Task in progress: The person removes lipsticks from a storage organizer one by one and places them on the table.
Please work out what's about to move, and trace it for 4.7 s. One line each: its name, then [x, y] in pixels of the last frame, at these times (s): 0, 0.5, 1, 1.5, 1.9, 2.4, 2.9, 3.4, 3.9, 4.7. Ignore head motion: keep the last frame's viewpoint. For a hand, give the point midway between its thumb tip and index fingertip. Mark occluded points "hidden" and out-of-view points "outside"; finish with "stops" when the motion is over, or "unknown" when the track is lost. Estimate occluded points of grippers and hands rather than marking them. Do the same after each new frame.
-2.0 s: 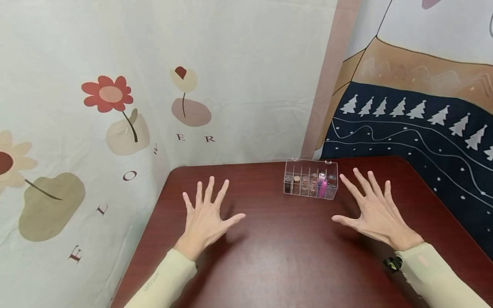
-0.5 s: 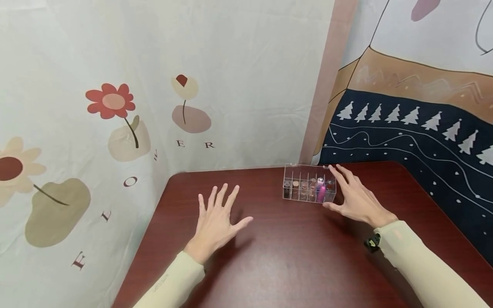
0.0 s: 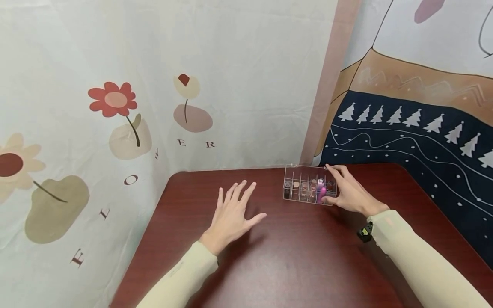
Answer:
clear plastic lipstick organizer: [310, 185] [307, 187] [303, 196] [296, 204] [292, 210] [288, 215] stops
black lipstick with smoky cap: [287, 189] [285, 192] [280, 203] [273, 212] [268, 219] [264, 225] stops
brown lipstick with rose-gold top: [297, 189] [294, 193] [288, 204] [282, 212] [278, 219] [274, 225] stops
rose-gold lipstick with clear cap: [304, 191] [301, 194] [297, 205] [292, 213] [288, 219] [283, 225] stops
rose-gold lipstick with clear cap: [313, 192] [310, 195] [305, 206] [301, 213] [297, 219] [293, 224] stops
left hand: [254, 199] [267, 195] [274, 195] [269, 200] [265, 207] [260, 213] [258, 215] [257, 222] [258, 224] [258, 225]
right hand: [318, 183] [315, 186] [310, 193] [305, 200] [301, 205] [297, 211] stops

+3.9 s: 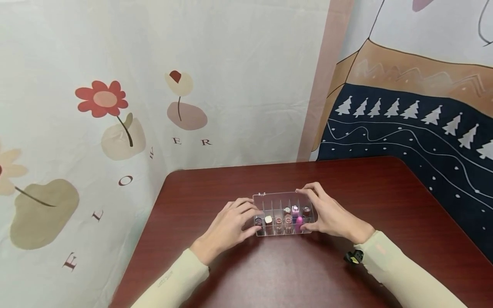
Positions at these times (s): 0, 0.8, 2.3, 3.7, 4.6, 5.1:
black lipstick with smoky cap: [259, 225] [258, 224] [251, 207] [240, 207] stops
left hand: [255, 222] [255, 224] [245, 203] [234, 202] stops

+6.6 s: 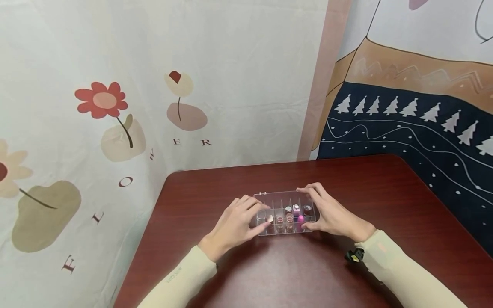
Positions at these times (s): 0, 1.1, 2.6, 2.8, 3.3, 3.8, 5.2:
brown lipstick with rose-gold top: [270, 222] [271, 222] [266, 215] [264, 213] [253, 210] [240, 211] [230, 205]
left hand: [262, 217] [266, 221] [259, 210] [256, 207] [244, 202] [231, 204] [223, 203]

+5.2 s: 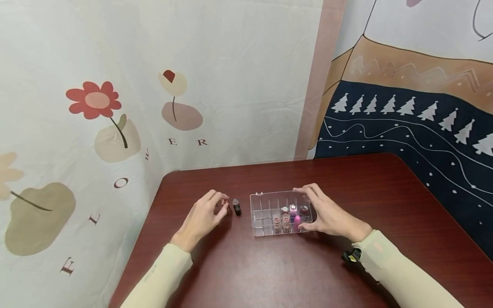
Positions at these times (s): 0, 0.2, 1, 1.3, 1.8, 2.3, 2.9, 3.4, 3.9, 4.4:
left hand: [219, 203] [219, 203] [225, 200] [235, 203] [253, 210] [268, 217] [271, 219] [272, 219] [271, 219] [268, 215]

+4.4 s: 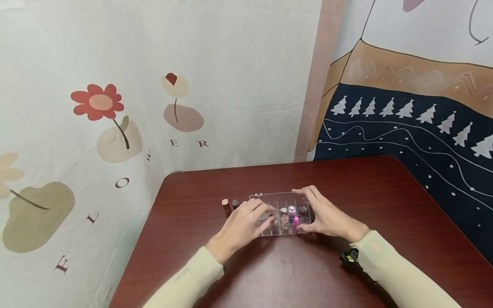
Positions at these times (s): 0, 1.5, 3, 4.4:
rose-gold lipstick with clear cap: [273, 220] [255, 213] [215, 213] [214, 210]
left hand: [267, 216] [248, 206] [206, 206] [207, 205]

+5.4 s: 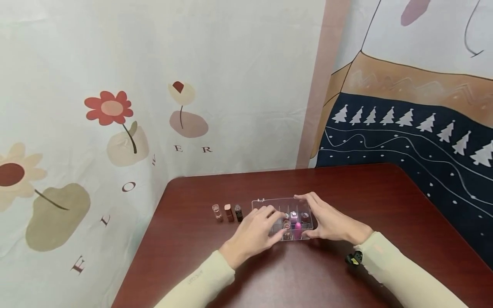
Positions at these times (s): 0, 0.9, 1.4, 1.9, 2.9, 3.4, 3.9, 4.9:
rose-gold lipstick with clear cap: [287, 229] [286, 227] [279, 221] [253, 217] [205, 216] stops
left hand: [278, 224] [282, 224] [271, 217] [243, 211] [194, 212] [196, 211] [200, 206] [265, 218]

